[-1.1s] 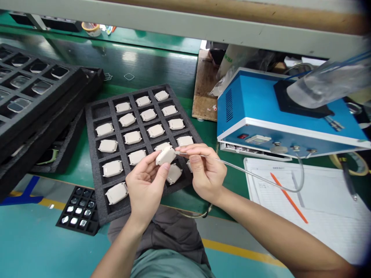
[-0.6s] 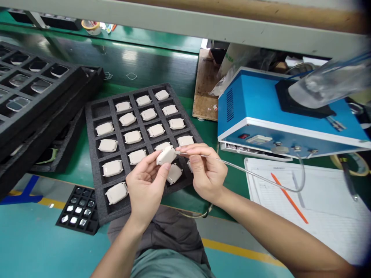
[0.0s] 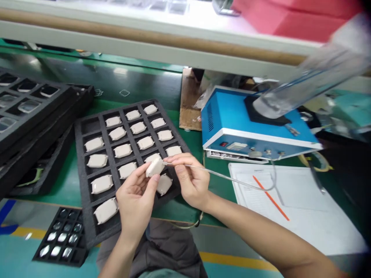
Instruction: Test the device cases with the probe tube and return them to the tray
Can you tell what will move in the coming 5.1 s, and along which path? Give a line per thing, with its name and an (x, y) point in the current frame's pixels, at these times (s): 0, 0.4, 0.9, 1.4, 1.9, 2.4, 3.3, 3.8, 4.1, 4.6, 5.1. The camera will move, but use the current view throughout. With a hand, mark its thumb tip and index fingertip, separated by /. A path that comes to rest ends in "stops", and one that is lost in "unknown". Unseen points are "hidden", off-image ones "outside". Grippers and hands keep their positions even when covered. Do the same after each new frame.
beige device case: (155, 167) (154, 164) (154, 163) (154, 162) (155, 166) (155, 165) (156, 165) (155, 164) (155, 163) (154, 165) (90, 131)
clear probe tube with metal tip: (214, 173) (222, 172) (222, 172) (222, 172) (218, 173) (221, 173) (221, 174) (221, 174) (221, 173) (220, 177) (193, 163)
left hand: (161, 172)/(152, 162) (159, 170)/(149, 161) (158, 168)/(147, 160) (158, 169)/(147, 160) (162, 171)/(150, 161) (161, 171)/(149, 161) (161, 172)/(150, 160) (160, 170)/(149, 160) (160, 170)/(149, 160) (160, 176)/(152, 165) (89, 125)/(85, 123)
right hand: (178, 165)/(171, 167) (177, 162)/(169, 163) (177, 161)/(169, 163) (177, 161)/(169, 162) (177, 164)/(169, 165) (178, 163)/(170, 164) (177, 162)/(169, 164) (177, 162)/(169, 163) (177, 162)/(170, 163) (177, 167)/(168, 168) (179, 161)/(180, 150)

